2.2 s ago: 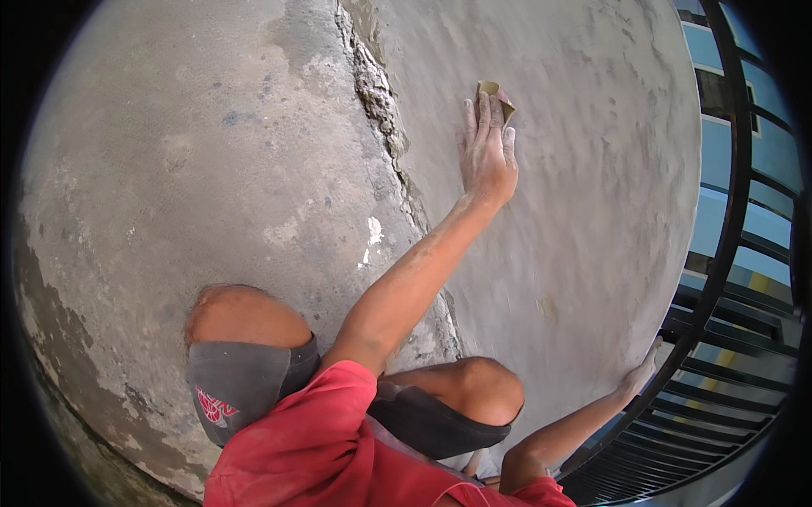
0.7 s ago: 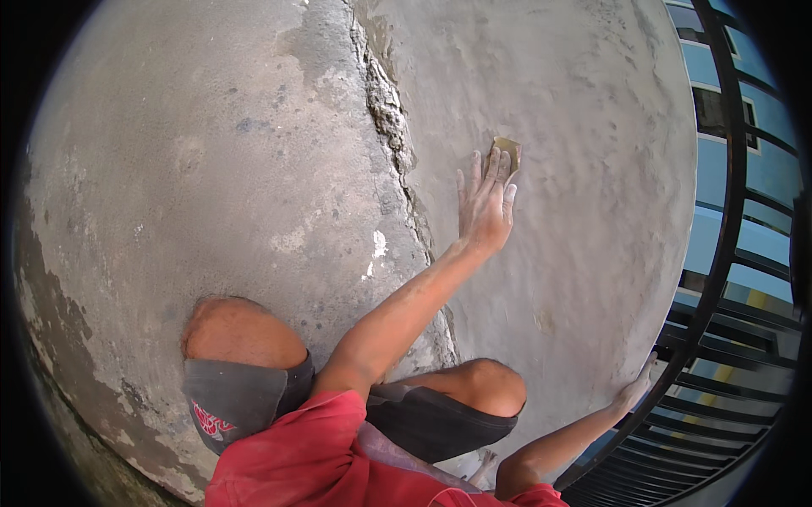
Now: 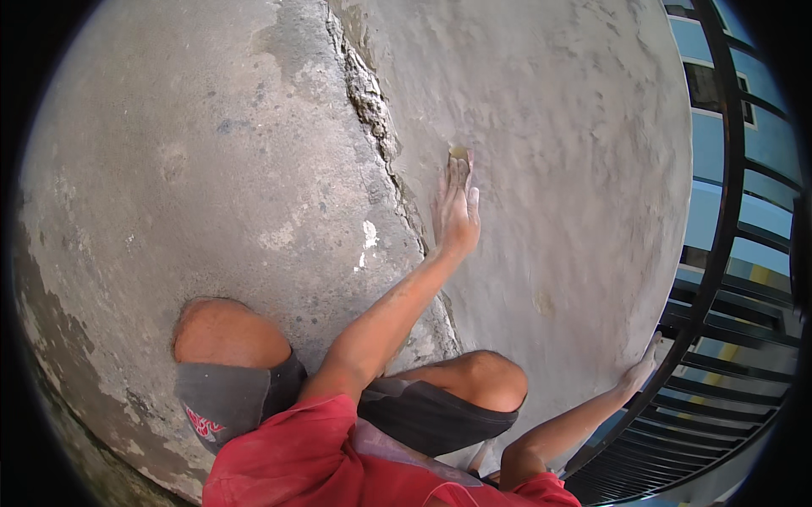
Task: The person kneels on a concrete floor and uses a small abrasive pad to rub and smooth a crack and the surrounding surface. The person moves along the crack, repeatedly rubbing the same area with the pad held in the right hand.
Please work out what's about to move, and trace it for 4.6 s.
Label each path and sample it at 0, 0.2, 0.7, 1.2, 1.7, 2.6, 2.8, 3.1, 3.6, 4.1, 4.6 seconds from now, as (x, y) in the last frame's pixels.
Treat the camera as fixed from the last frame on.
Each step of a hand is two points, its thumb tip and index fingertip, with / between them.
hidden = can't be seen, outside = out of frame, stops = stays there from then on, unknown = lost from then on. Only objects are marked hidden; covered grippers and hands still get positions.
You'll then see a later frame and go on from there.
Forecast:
folded sandpaper pad: (459, 161) (422, 109) (445, 147) (436, 164) (447, 168) (474, 217) (475, 208) (497, 146) (515, 188) (515, 123) (517, 186)
left hand: (471, 170)/(459, 144) (452, 137)/(436, 110) (460, 163)/(447, 134) (450, 176)/(436, 154) (473, 204)/(460, 179) (482, 231)/(473, 202) (485, 226)/(475, 196) (511, 189)/(500, 153) (521, 209)/(512, 175) (528, 174)/(516, 136) (523, 203)/(518, 167)

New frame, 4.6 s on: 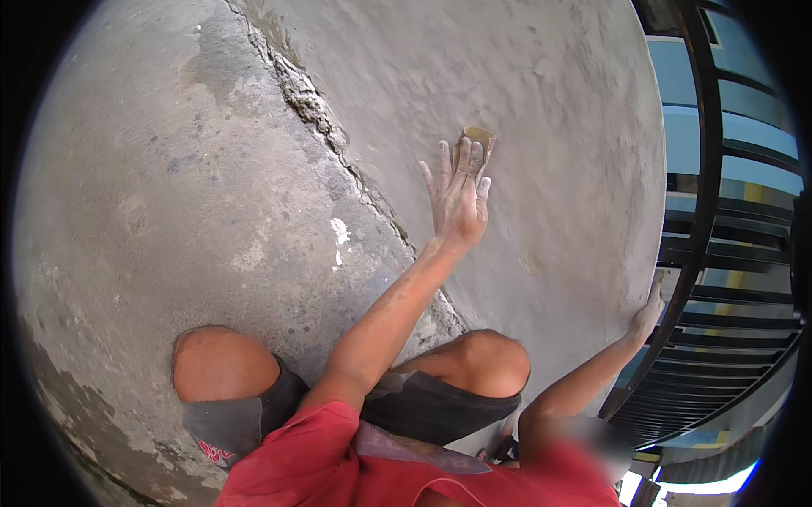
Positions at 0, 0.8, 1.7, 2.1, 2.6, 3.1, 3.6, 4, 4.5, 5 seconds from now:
folded sandpaper pad: (476, 148) (492, 190) (472, 162) (480, 180) (517, 255) (506, 228) (539, 271) (516, 235) (507, 243) (485, 244)
left hand: (485, 165)/(473, 129) (498, 208)/(487, 172) (498, 196)/(478, 165) (500, 216)/(482, 181) (524, 269)/(508, 237) (525, 258)/(510, 225) (537, 291)/(533, 263) (531, 259)/(518, 227) (515, 264)/(505, 234) (497, 251)/(475, 224)
right hand: (660, 272)/(645, 273) (659, 275)/(646, 275) (659, 278)/(645, 278) (655, 278)/(651, 266) (653, 289)/(651, 263) (654, 275)/(645, 253) (658, 268)/(647, 262) stops

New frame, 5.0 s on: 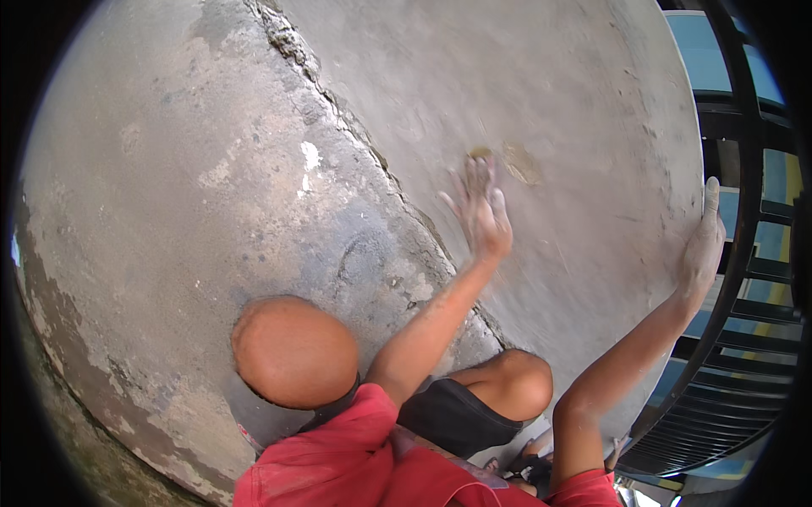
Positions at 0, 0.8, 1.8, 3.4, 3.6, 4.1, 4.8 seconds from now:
folded sandpaper pad: (481, 166) (430, 94) (460, 136) (371, 66) (365, 71) (420, 105) (372, 124)
left hand: (495, 174)/(469, 145) (466, 130)/(442, 101) (473, 146)/(449, 118) (397, 75)/(396, 80) (388, 78)/(377, 76) (418, 104)/(403, 93) (383, 126)/(380, 128)
right hand: (719, 186)/(700, 198) (720, 184)/(700, 195) (724, 197)/(703, 204) (724, 202)/(704, 211) (726, 195)/(705, 204) (724, 194)/(703, 209) (723, 185)/(702, 201)

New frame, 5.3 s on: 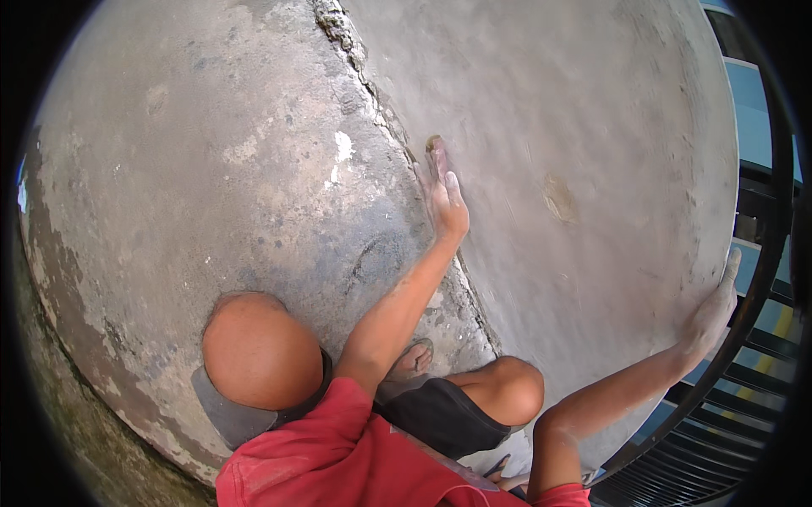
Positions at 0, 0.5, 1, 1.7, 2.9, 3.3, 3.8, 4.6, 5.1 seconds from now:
folded sandpaper pad: (436, 156) (386, 127) (453, 179) (503, 224) (457, 130) (461, 154) (413, 92) (398, 61) (380, 29)
left hand: (443, 160)/(424, 144) (376, 140)/(396, 129) (439, 195)/(457, 181) (484, 214)/(507, 197) (195, 189)/(194, 183) (125, 224)/(105, 239) (129, 210)/(104, 225) unknown
right hand: (736, 249)/(715, 255) (732, 230)/(719, 242) (723, 235)/(722, 242) (482, 205)/(497, 214) (458, 157)/(442, 127) (458, 174)/(440, 145) (425, 120)/(407, 103) (413, 85)/(391, 69) (400, 53)/(372, 37)

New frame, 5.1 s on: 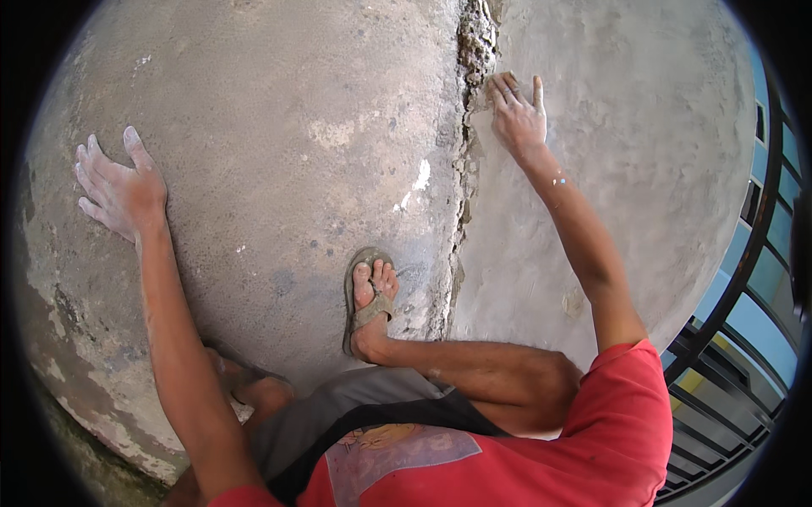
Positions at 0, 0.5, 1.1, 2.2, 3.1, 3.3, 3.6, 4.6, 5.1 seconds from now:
folded sandpaper pad: (502, 87) (497, 142) (514, 136) hidden (626, 373) (627, 370) (623, 374) (627, 336) (712, 170)
right hand: (504, 119)/(491, 89) (499, 169)/(488, 139) (519, 141)/(503, 114) (456, 341)/(451, 316) (620, 371)/(628, 367) (619, 367)/(629, 363) (607, 369)/(625, 367) (605, 333)/(625, 323) (688, 181)/(707, 163)

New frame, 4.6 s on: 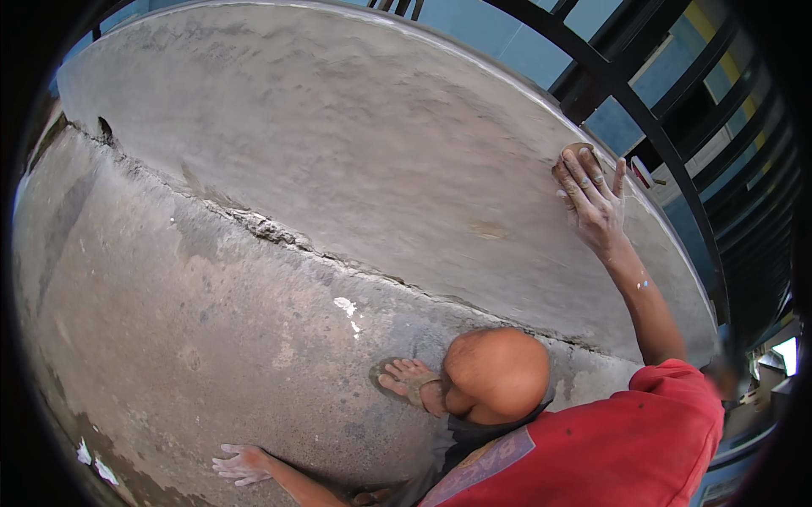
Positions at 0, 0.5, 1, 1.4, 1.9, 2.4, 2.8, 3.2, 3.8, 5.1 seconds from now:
folded sandpaper pad: (577, 162) (345, 36) (629, 214) (567, 178) (365, 39) (645, 243) (489, 106) outside (609, 196) (618, 207)
right hand: (562, 191)/(554, 165) (363, 70)/(337, 45) (614, 234)/(609, 213) (559, 200)/(548, 176) (367, 72)/(349, 46) (632, 258)/(632, 237) (483, 138)/(466, 108) (261, 22)/(245, 8) (601, 218)/(596, 196) (602, 221)/(604, 199)

